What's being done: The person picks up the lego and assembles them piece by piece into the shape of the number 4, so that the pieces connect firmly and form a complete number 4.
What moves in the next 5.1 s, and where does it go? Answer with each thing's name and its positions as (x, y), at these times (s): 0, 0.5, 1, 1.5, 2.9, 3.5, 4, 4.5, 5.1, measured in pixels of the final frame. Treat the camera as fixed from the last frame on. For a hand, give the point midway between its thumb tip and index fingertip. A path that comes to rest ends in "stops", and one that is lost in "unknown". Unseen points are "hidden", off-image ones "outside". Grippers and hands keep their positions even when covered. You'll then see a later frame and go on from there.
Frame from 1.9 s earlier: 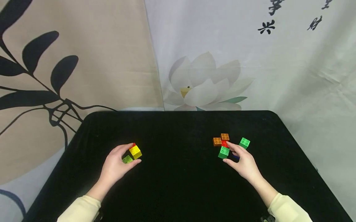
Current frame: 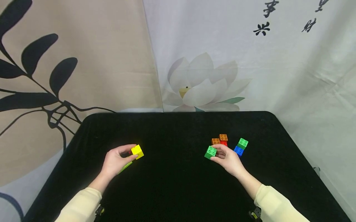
yellow square brick: (137, 152) (154, 152) (165, 151) (173, 148) (184, 147) stops
green square brick: (210, 152) (188, 153) (184, 154) (183, 154) (184, 157) stops
left hand: (133, 151) (150, 151) (162, 150) (169, 146) (181, 145) stops
right hand: (208, 152) (186, 153) (181, 153) stops

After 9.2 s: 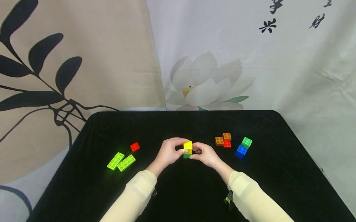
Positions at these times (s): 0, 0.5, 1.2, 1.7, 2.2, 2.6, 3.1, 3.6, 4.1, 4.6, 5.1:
left hand: (184, 146) (184, 146) (184, 146) (179, 145) (163, 146) (145, 148) (126, 151) (116, 156) (116, 160) (115, 158) (113, 158)

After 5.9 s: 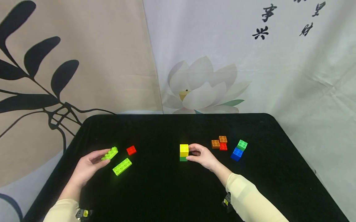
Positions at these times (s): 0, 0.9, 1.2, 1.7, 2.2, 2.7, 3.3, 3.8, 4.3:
long lime green brick: (110, 154) (150, 149) (162, 148) (175, 145) (179, 146) stops
left hand: (108, 155) (147, 149) (159, 148) (172, 145) (177, 145) stops

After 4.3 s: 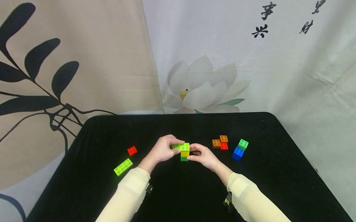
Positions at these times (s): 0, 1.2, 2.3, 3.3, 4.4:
left hand: (179, 147) (179, 146) (178, 145) (145, 149) (123, 162)

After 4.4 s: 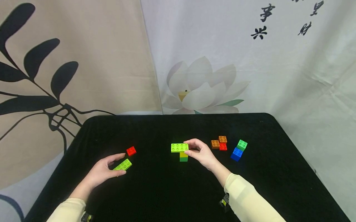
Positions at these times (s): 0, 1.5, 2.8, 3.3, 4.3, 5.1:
long lime green brick: (123, 166) (122, 166) (148, 154) (163, 146) (170, 146) (171, 147)
left hand: (122, 162) (122, 165) (148, 154) (163, 146) (171, 145) (171, 146)

